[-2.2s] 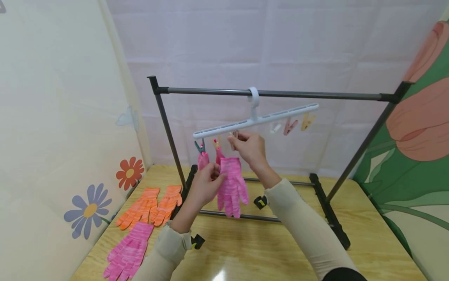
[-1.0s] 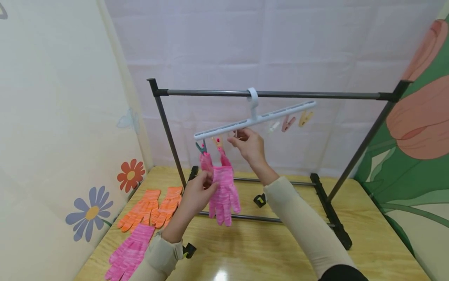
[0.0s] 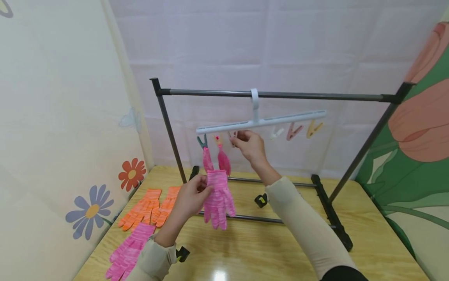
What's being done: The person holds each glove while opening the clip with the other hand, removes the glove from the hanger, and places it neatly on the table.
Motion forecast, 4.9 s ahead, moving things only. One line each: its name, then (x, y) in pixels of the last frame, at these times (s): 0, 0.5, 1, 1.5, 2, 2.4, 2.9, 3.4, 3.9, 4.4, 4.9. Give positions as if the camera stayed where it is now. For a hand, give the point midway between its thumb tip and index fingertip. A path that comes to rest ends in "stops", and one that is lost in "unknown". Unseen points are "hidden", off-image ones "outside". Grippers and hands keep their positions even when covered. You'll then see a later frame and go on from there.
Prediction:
pink knit glove: (218, 197) (217, 201) (213, 207) (208, 213) (203, 220) (198, 225) (193, 231) (191, 236) (188, 240) (187, 241) (186, 245)
left hand: (215, 188) (214, 190) (209, 197) (205, 203) (199, 209) (195, 214) (190, 219) (188, 224) (186, 226) (185, 228) (184, 231)
right hand: (236, 138) (237, 136) (238, 138) (239, 141) (240, 146) (240, 150) (236, 152) (232, 148) (226, 147) (223, 143) (220, 141)

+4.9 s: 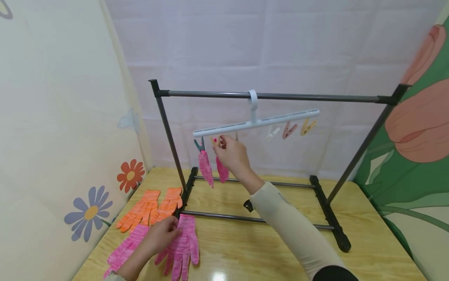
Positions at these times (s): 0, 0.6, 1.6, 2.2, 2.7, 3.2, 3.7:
pink knit glove: (222, 170) (222, 170) (222, 170) (222, 170) (231, 178) stops

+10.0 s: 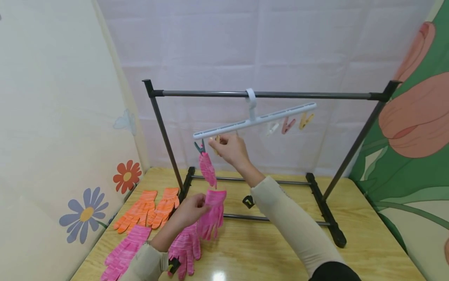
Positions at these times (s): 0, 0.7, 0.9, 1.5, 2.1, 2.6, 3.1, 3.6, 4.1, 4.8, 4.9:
pink knit glove: (213, 213) (215, 228) (215, 232) (217, 242) (218, 245) stops
left hand: (212, 209) (215, 220) (215, 224) (217, 232) (217, 232) (216, 231) (213, 220) (202, 170) (201, 157) stops

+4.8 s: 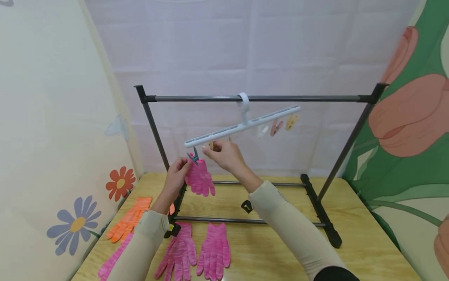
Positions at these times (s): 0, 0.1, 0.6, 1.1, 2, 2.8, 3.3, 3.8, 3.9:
right hand: (209, 153) (210, 153) (215, 149) (204, 151) (191, 154) (192, 157) (194, 156) stops

